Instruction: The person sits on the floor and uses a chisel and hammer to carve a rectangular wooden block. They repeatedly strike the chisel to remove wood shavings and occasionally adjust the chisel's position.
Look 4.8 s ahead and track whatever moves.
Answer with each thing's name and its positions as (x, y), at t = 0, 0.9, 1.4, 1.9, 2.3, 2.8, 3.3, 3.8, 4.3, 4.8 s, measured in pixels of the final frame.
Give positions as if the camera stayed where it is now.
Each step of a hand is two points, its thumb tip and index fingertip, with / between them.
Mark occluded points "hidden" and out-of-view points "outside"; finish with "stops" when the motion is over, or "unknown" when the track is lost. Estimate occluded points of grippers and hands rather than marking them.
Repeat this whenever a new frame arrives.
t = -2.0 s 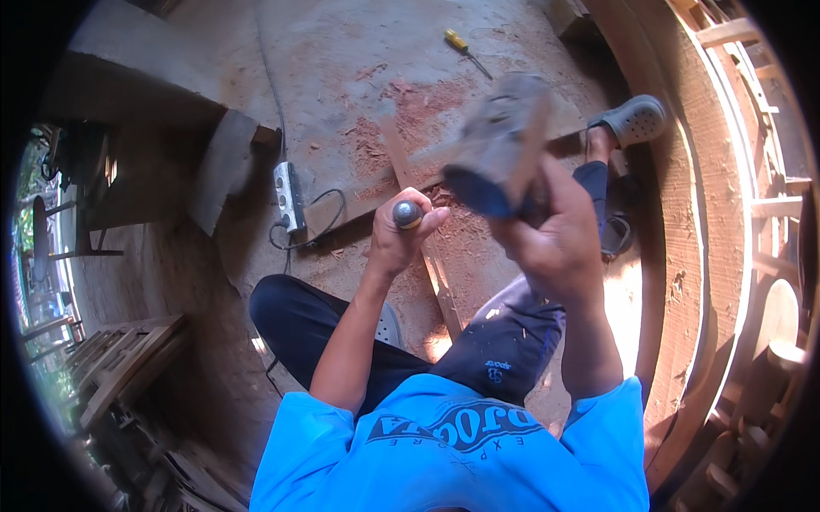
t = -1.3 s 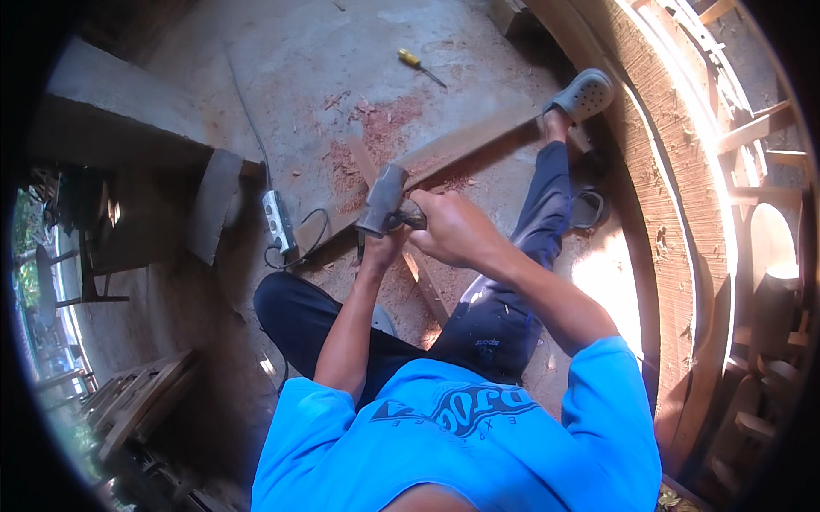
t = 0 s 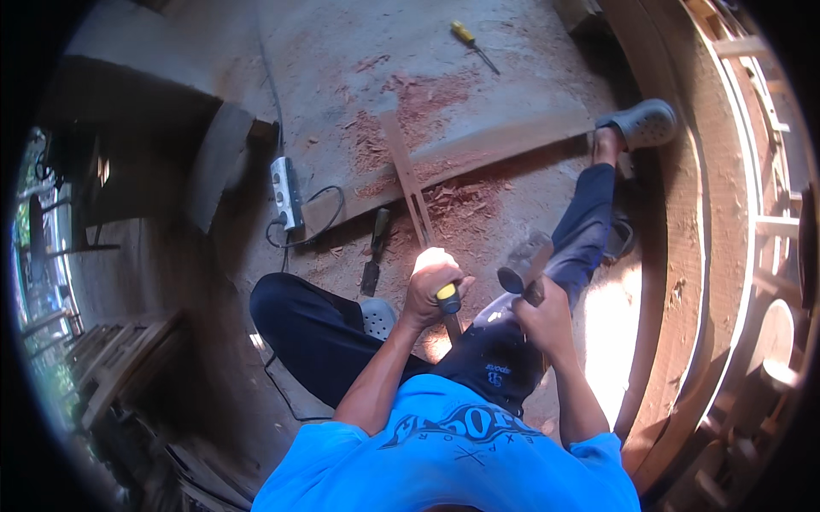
chisel with black and yellow handle: (442, 287) (420, 258) (407, 241) (419, 232) (416, 223) (443, 295) (438, 284) (441, 271) (451, 310) (406, 222)
steel hammer with wooden handle: (529, 275) (474, 250) (416, 217) (420, 218) (454, 241) (522, 281) (529, 276) (492, 327) (523, 297) (523, 274)
left hand: (470, 274)/(453, 275) (432, 237)/(425, 235) (442, 237)/(430, 234) (443, 224)/(438, 219) (435, 195)/(430, 203) (468, 298)/(458, 294) (466, 279)/(451, 279) (461, 261)/(450, 256) (478, 297)/(467, 301) (445, 225)/(431, 229)
right hand: (517, 299)/(518, 282) (458, 318)/(456, 244) (446, 276)/(439, 231) (442, 264)/(446, 230) (466, 274)/(468, 252) (513, 302)/(515, 298) (507, 302)/(514, 289) (472, 305)/(480, 287) (512, 313)/(516, 303) (504, 300)/(510, 279)

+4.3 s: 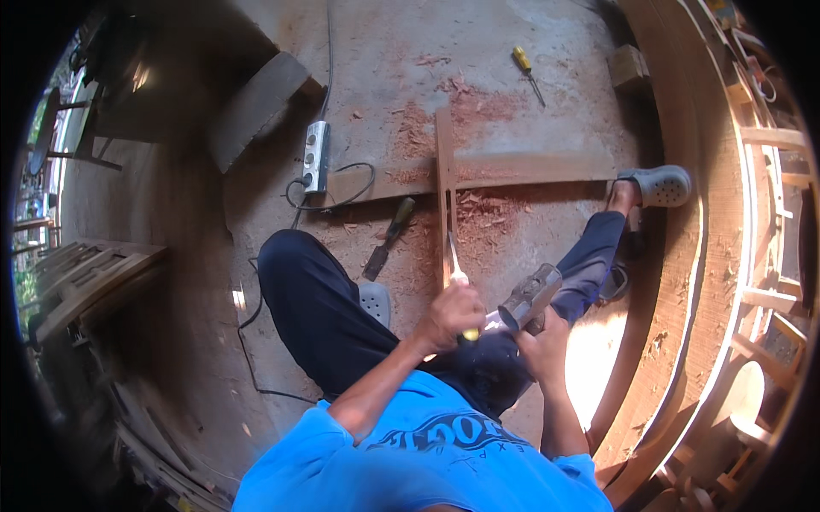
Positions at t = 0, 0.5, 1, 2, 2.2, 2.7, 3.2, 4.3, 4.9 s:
chisel with black and yellow handle: (464, 305) (445, 209) (450, 239) (458, 289) (455, 274) (461, 253) (451, 139) (395, 108) (456, 171)
steel hammer with wooden handle: (532, 307) (548, 279) (481, 232) (543, 292) (545, 301) (543, 332) (536, 268) (541, 274) (536, 261)
left hand: (492, 298)/(481, 299) (481, 222)/(467, 222) (475, 217)/(471, 212) (479, 292)/(468, 285) (483, 278)/(472, 270) (484, 258)/(478, 245) (485, 155)/(470, 156) (388, 55)/(396, 80) (489, 150)/(467, 150)
right hand: (519, 320)/(524, 312) (526, 300)/(535, 282) (493, 260)/(501, 243) (526, 308)/(531, 309) (527, 317)/(532, 320) (516, 320)/(521, 320) (518, 285)/(529, 263) (524, 281)/(530, 286) (518, 273)/(526, 276)

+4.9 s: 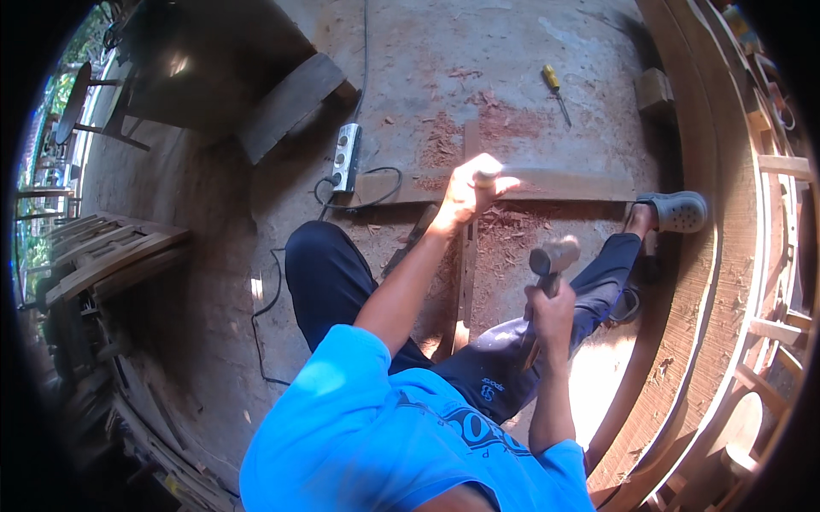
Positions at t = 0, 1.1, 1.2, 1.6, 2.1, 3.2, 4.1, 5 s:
chisel with black and yellow handle: (480, 183) (490, 159) (481, 176) (477, 182) (485, 157) (360, 90) (390, 129) (399, 127)
steel hammer with wooden handle: (550, 275) (549, 297) (547, 312) (539, 335) (535, 332) (541, 239) (538, 250) (538, 250)
long wooden block with carved slots: (468, 250) (468, 250) (468, 250) (468, 250) (468, 250) (468, 250) (465, 232) (428, 299)
left hand: (513, 165)/(492, 164) (503, 153)/(490, 166) (497, 154)/(486, 169) (501, 173)/(485, 170) (506, 170)/(491, 165) (398, 95)/(374, 98) (399, 106)/(392, 115) (424, 119)/(398, 117)
right hand: (532, 285)/(539, 289) (535, 317)/(540, 310) (533, 329)/(538, 324) (522, 347)/(526, 350) (520, 342)/(524, 346) (518, 237)/(543, 230) (457, 282)/(476, 285) (435, 281)/(443, 285)

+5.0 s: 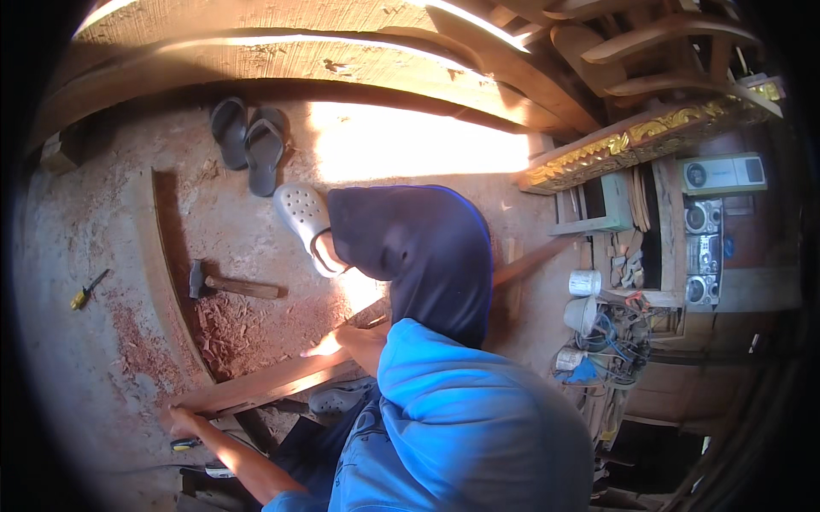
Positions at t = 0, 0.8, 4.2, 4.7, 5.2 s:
chisel with black and yellow handle: (192, 443) (192, 443) (192, 443) (199, 431) outside
steel hammer with wooden handle: (228, 284) (228, 284) (226, 259) (219, 264) (313, 365)
long wooden block with carved slots: (314, 367) (238, 379) (252, 370) stops
left hand: (170, 400)/(179, 419) (155, 379)/(160, 373) unknown
right hand: (295, 363)/(297, 345) (357, 327)/(355, 308) (236, 271)/(236, 246) (222, 275)/(232, 268) (339, 357)/(323, 339)

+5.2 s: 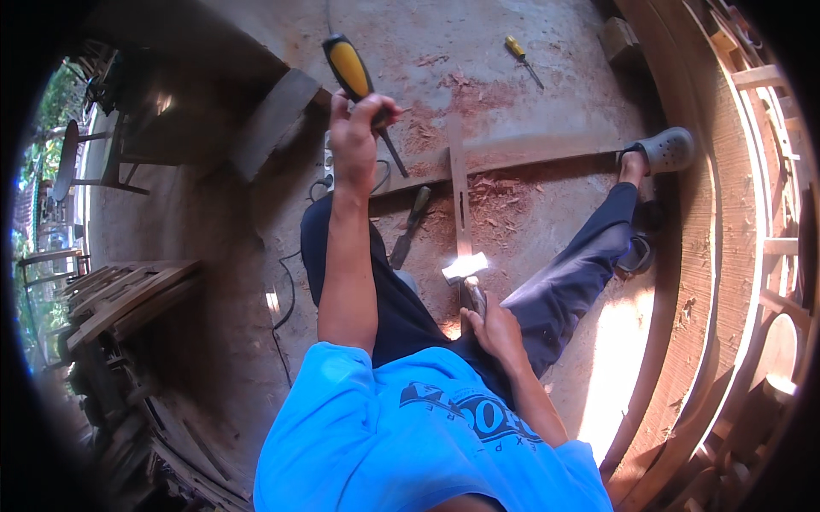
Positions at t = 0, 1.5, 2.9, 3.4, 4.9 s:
chisel with black and yellow handle: (365, 100) (466, 153) (476, 176) (462, 164) (551, 282)
left hand: (370, 94)/(370, 90) (477, 152)/(472, 151) (499, 181)/(494, 174) (493, 169)/(481, 165) (551, 272)/(542, 251)
right hand: (471, 313)/(488, 299) (485, 314)/(496, 297) (490, 316)/(501, 302) (489, 315)/(499, 301) (502, 303)/(503, 283)

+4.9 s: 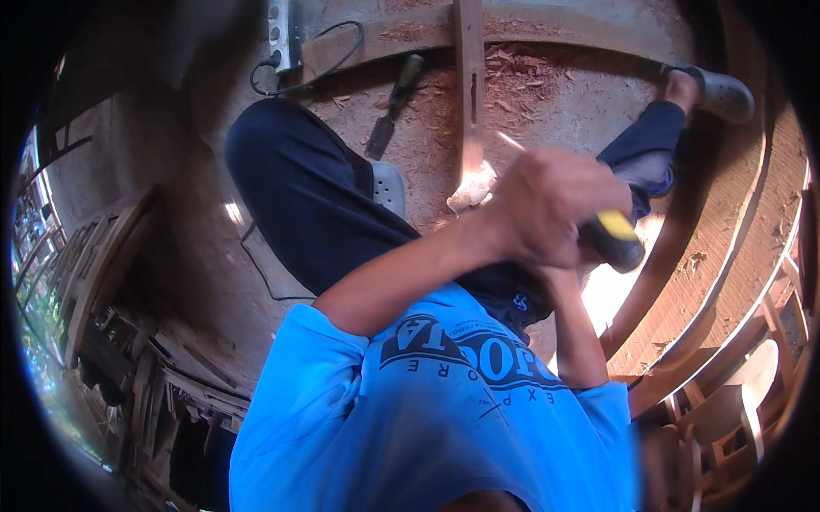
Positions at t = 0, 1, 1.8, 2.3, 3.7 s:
chisel with black and yellow handle: (583, 212) (575, 165) (507, 77) (510, 81) hidden
steel hammer with wooden handle: (480, 195) (482, 195) (575, 229) (548, 244) (529, 158)
left hand: (612, 242)/(612, 215) (606, 186)/(593, 156) (559, 106)/(541, 92) (561, 109)/(542, 97) (526, 122)/(532, 89)
right hand: (517, 224)/(520, 198) (493, 226)/(508, 212) (556, 258)/(569, 238) (534, 272)/(544, 254) (542, 204)/(555, 176)

